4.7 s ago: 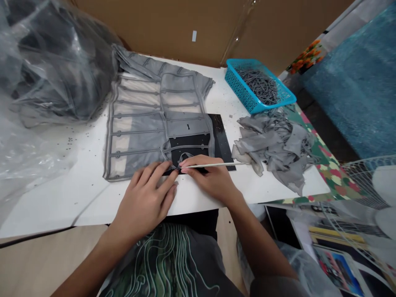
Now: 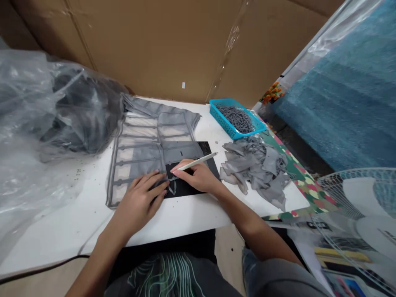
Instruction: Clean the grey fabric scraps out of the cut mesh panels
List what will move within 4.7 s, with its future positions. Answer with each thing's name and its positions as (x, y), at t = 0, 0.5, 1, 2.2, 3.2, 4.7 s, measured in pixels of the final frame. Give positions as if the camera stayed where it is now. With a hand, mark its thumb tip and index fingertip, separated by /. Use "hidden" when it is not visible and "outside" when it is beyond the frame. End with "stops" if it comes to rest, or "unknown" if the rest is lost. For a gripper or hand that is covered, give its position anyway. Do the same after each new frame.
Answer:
white pen-shaped cutting tool: (197, 162) (194, 166) (191, 193) (259, 95) (186, 173) (144, 190)
grey ribbed mesh panel: (155, 150) (151, 151) (151, 151) (147, 153) (149, 153) (128, 156)
left hand: (163, 190)/(170, 183) (163, 193)/(169, 184) (164, 191)/(169, 183) (166, 193)/(171, 186) (140, 207)/(151, 200) (99, 223)/(106, 210)
right hand: (175, 171)/(170, 172) (173, 175)/(170, 176) (174, 177)/(168, 179) (248, 101)/(243, 101) (160, 183)/(155, 184) (116, 199)/(110, 202)

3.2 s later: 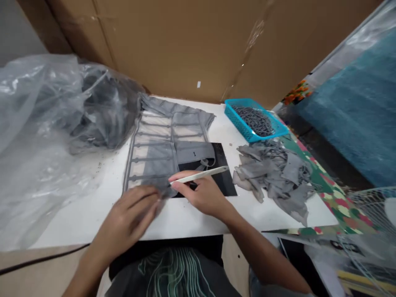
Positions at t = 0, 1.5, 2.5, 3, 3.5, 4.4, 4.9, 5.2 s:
white pen-shaped cutting tool: (199, 176) (157, 189) (172, 191) (220, 185) (294, 167) (200, 180) (186, 187) (170, 167)
grey ribbed mesh panel: (164, 153) (169, 149) (169, 149) (170, 146) (169, 148) (169, 151) (168, 150) (156, 147)
left hand: (152, 205)/(163, 199) (114, 215)/(121, 204) (120, 200)/(126, 195) (136, 193)/(143, 171) (136, 193)/(145, 172) (176, 221)/(177, 201) (178, 219)/(177, 201) (187, 217)/(187, 203)
right hand: (172, 183)/(168, 184) (130, 194)/(125, 196) (149, 184)/(143, 181) (208, 171)/(202, 165) (271, 165)/(266, 168) (177, 190)/(171, 192) (167, 169)/(158, 172) unknown

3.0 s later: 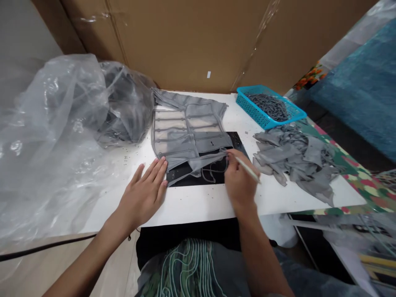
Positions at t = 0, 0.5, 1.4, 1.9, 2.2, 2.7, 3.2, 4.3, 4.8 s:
white pen-shaped cutting tool: (246, 169) (320, 148) (225, 166) (213, 173) (200, 152) (163, 94) (188, 102) (174, 36) (317, 84)
grey ribbed mesh panel: (186, 139) (184, 141) (186, 142) (185, 142) (174, 139) (151, 132) (162, 146) (179, 155) (177, 157)
left hand: (164, 182)/(169, 161) (165, 182)/(170, 161) (207, 204)/(204, 187) (208, 203)/(204, 187) (216, 201)/(214, 188) (153, 170)/(137, 164) (174, 157)/(140, 153) (213, 205)/(202, 178) unknown
right hand: (232, 156)/(225, 152) (294, 148)/(288, 151) (204, 177)/(198, 179) (193, 157)/(184, 161) unknown

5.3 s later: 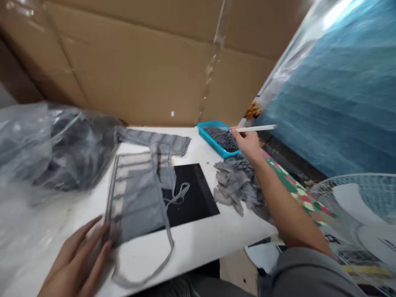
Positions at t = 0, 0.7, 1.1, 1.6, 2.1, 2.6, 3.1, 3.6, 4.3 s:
white pen-shaped cutting tool: (254, 129) (139, 224) (136, 240) (170, 220) (231, 177) (201, 199) (152, 233) (139, 237) (140, 234)
grey ribbed mesh panel: (139, 196) (143, 184) (144, 185) (149, 181) (146, 184) (145, 178) stops
left hand: (109, 253)/(114, 229) (90, 263)/(102, 247) (92, 265)/(103, 252) (96, 260)/(101, 256) (94, 263)/(101, 260) (94, 264)/(103, 256) (91, 270)/(104, 256) (89, 274)/(104, 257) (88, 274)/(102, 257)
right hand: (233, 132)/(229, 133) (110, 240)/(105, 246) (106, 245)/(99, 249) (152, 206)/(148, 204) (217, 177)/(213, 177) unknown

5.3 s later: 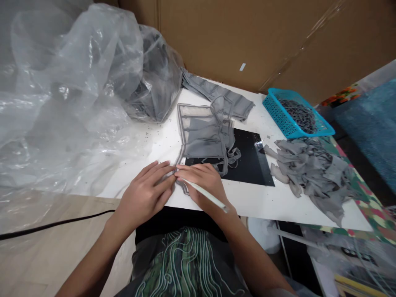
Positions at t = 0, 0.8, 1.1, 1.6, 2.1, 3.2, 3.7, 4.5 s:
white pen-shaped cutting tool: (204, 193) (262, 144) (311, 110) (351, 89) (371, 96) (288, 150) (274, 139) (356, 174)
grey ribbed mesh panel: (205, 134) (206, 136) (198, 139) (199, 138) (199, 138) (202, 134) (197, 130) (215, 138)
thin grey fabric strip: hidden (210, 153) (219, 150) (289, 110) hidden hidden hidden hidden
right hand: (182, 177)/(174, 175) (248, 136)/(238, 134) (293, 112)/(285, 112) (317, 89)/(315, 91) (336, 101)/(330, 104) (269, 154)/(253, 157) (259, 151)/(247, 155) (312, 175)/(300, 175)

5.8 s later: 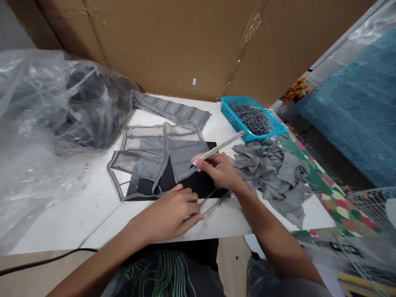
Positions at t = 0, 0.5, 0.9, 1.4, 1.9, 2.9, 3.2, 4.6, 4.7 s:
white pen-shaped cutting tool: (218, 148) (202, 163) (200, 165) (199, 176) (216, 154) (292, 144) (325, 152) (205, 171) (205, 172)
left hand: (203, 216)/(195, 221) (174, 190)/(182, 182) (173, 193)/(179, 184) (173, 194)/(178, 183) (180, 169)/(183, 161) (180, 168)/(179, 153) (182, 172)/(180, 152) (181, 204)/(185, 190) (181, 204)/(185, 190)
right hand: (195, 161)/(191, 165) (182, 175)/(179, 176) (181, 176)/(179, 178) (191, 162)/(190, 166) (194, 157)/(192, 159) (280, 151)/(277, 147) (293, 151)/(292, 150) (184, 179)/(180, 180) (183, 179)/(179, 180)

